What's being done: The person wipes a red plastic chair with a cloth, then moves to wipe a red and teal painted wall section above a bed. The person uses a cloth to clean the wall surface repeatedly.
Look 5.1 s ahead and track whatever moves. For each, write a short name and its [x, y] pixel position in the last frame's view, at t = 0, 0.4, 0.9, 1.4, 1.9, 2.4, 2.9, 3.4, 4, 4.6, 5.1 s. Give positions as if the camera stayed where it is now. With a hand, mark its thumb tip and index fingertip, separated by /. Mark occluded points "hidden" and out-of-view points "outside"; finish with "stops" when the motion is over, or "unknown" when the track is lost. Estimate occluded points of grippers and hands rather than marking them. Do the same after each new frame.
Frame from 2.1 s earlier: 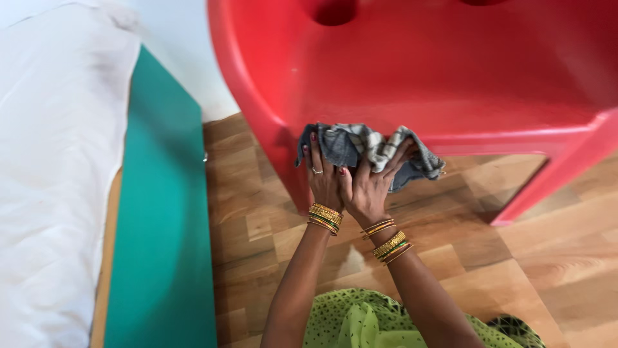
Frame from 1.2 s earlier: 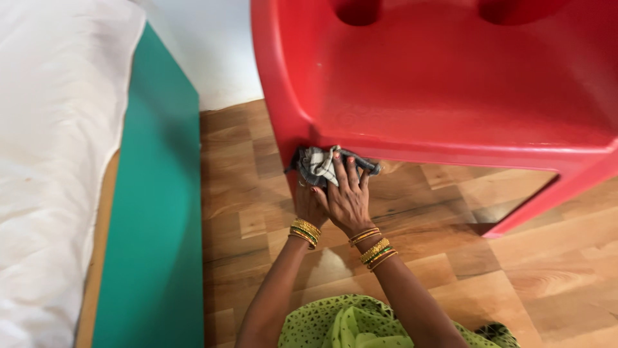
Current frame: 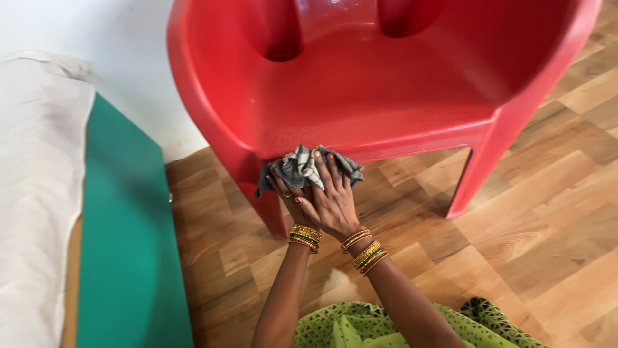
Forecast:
grey checked cloth: [305, 168] [340, 153] [341, 157] [341, 165] [290, 187] [331, 163] [385, 128] [265, 162] [349, 143] [330, 157] [288, 156]
left hand: [324, 182]/[304, 163] [338, 174]/[325, 154] [347, 177]/[341, 158] [332, 178]/[330, 164] [288, 201]/[269, 184] [338, 182]/[334, 165] [379, 155]/[380, 136] [262, 175]/[249, 160] [351, 165]/[349, 153] [325, 177]/[322, 164] [278, 152]/[276, 137]
right hand: [301, 199]/[314, 165] [325, 176]/[345, 141] [339, 178]/[360, 147] [325, 183]/[364, 160] [276, 211]/[295, 183] [334, 186]/[343, 157] [390, 132]/[392, 119] [261, 175]/[264, 155] [353, 157]/[359, 132] [320, 180]/[344, 154] [282, 135]/[288, 131]

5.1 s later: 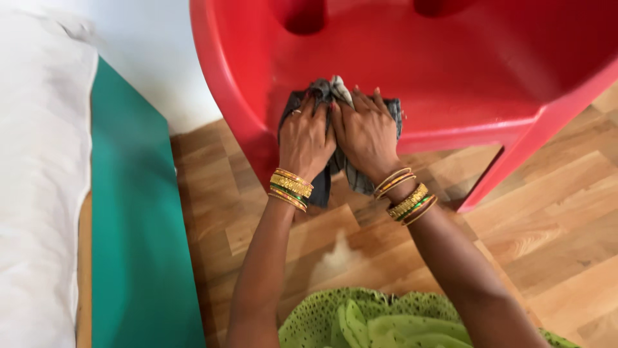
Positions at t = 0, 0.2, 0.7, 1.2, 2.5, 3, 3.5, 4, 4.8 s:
grey checked cloth: [336, 130] [338, 151] [357, 165] [325, 160] [333, 197] [344, 194] [344, 203] [347, 241] [421, 193]
left hand: [324, 125]/[321, 107] [336, 136]/[328, 116] [346, 149]/[343, 142] [323, 154]/[308, 149] [335, 204]/[328, 198] [342, 199]/[334, 193] [345, 217]/[330, 202] [352, 250]/[337, 244] [361, 211]/[364, 205]
right hand: [335, 107]/[340, 102] [331, 123]/[346, 122] [342, 144]/[358, 140] [333, 188]/[330, 158] [335, 209]/[345, 186] [350, 200]/[353, 173] [345, 210]/[340, 184] [353, 251]/[344, 217] [489, 191]/[434, 174]

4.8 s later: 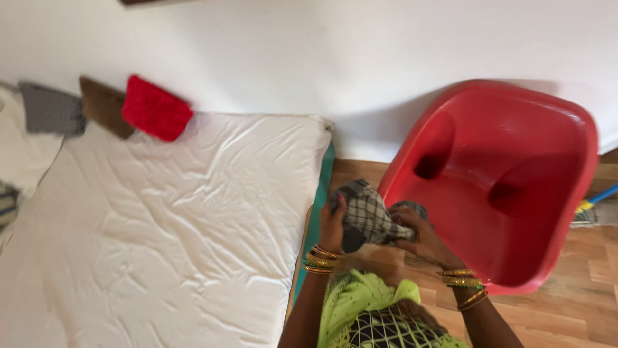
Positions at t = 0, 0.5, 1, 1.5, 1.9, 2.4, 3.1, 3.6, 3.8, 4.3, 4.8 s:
grey checked cloth: [371, 217] [360, 220] [429, 189] [499, 244] [534, 271] [502, 284] [460, 242] [492, 234] [475, 241] [470, 205] [385, 168]
left hand: [342, 199]/[348, 199] [303, 248]/[305, 244] [387, 269]/[372, 265] outside outside outside outside [493, 328]/[495, 311] outside [517, 296]/[488, 296] [391, 184]/[385, 193]
right hand: [396, 243]/[388, 218] [407, 206]/[392, 191] [452, 137]/[424, 132] [485, 167]/[468, 167] [522, 176]/[500, 177] [445, 181]/[434, 180] [443, 161]/[424, 158] [456, 173]/[443, 167] [448, 157]/[437, 153] [426, 139]/[414, 140] [390, 99]/[381, 94]

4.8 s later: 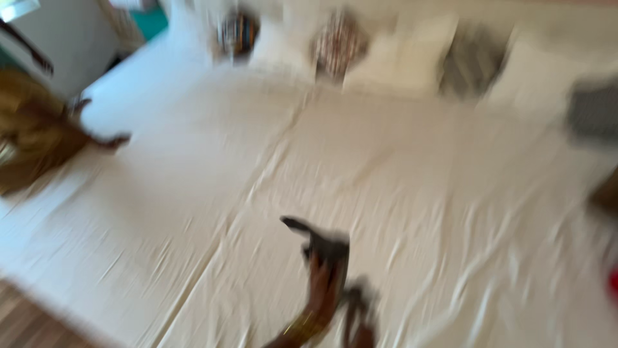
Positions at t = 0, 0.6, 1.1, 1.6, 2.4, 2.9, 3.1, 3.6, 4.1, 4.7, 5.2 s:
grey checked cloth: [338, 263] [364, 306] [361, 164] [326, 84] outside outside outside outside outside outside outside
left hand: [334, 272]/[330, 267] [333, 269]/[337, 276] [261, 164]/[271, 176] [263, 103]/[262, 102] outside outside outside outside outside outside outside
right hand: [390, 274]/[395, 266] [466, 259]/[473, 247] [434, 166]/[451, 145] [369, 69]/[385, 48] outside outside outside outside outside outside outside

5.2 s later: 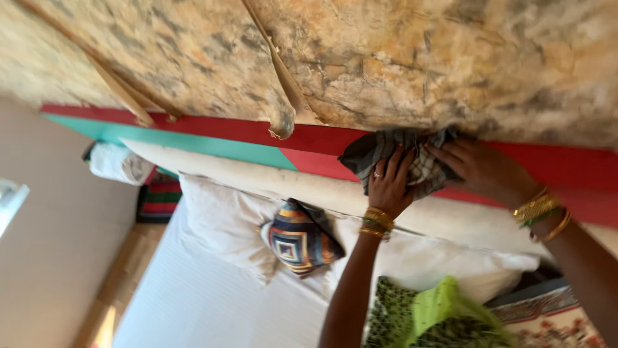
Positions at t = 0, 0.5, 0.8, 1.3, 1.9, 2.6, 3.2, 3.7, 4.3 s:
grey checked cloth: [406, 159] [459, 178] [489, 175] [445, 173] [396, 178] [485, 184] [497, 188] [391, 173] [513, 201]
left hand: [420, 185]/[411, 151] [450, 198]/[462, 172] [486, 188]/[474, 158] [444, 182]/[437, 163] [393, 193]/[387, 173] [479, 196]/[479, 177] [492, 199]/[485, 176] [382, 181]/[378, 160] [511, 217]/[521, 196]
right hand: [428, 198]/[414, 158] [480, 201]/[484, 168] [488, 200]/[513, 160] [463, 185]/[459, 163] [407, 193]/[407, 167] [499, 195]/[504, 171] [495, 199]/[509, 182] [393, 184]/[394, 165] [514, 216]/[527, 202]

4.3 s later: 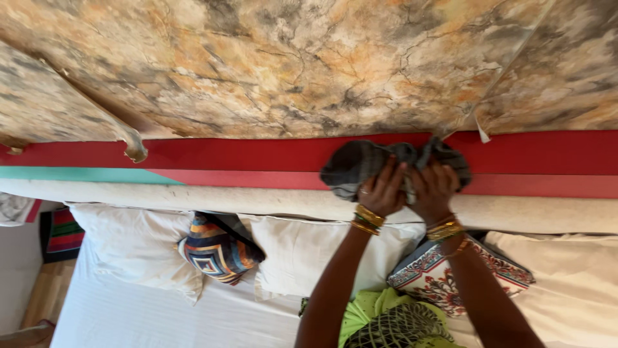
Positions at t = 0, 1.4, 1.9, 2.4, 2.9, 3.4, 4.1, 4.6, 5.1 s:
grey checked cloth: [398, 168] [317, 181] [254, 184] [238, 174] [245, 168] [259, 186] [233, 187] [198, 150] [220, 150]
left hand: [399, 185]/[401, 163] [305, 186]/[291, 170] [254, 187]/[235, 170] [244, 179]/[224, 165] [239, 174]/[225, 160] [264, 198]/[254, 178] [244, 195]/[228, 178] [215, 178]/[205, 168] [224, 174]/[215, 156]
right hand: [404, 182]/[411, 166] [326, 198]/[312, 165] [261, 191]/[246, 170] [217, 201]/[221, 159] [231, 182]/[235, 149] [236, 203]/[243, 169] [217, 205]/[215, 174] [186, 154]/[201, 125] [208, 163]/[224, 129]

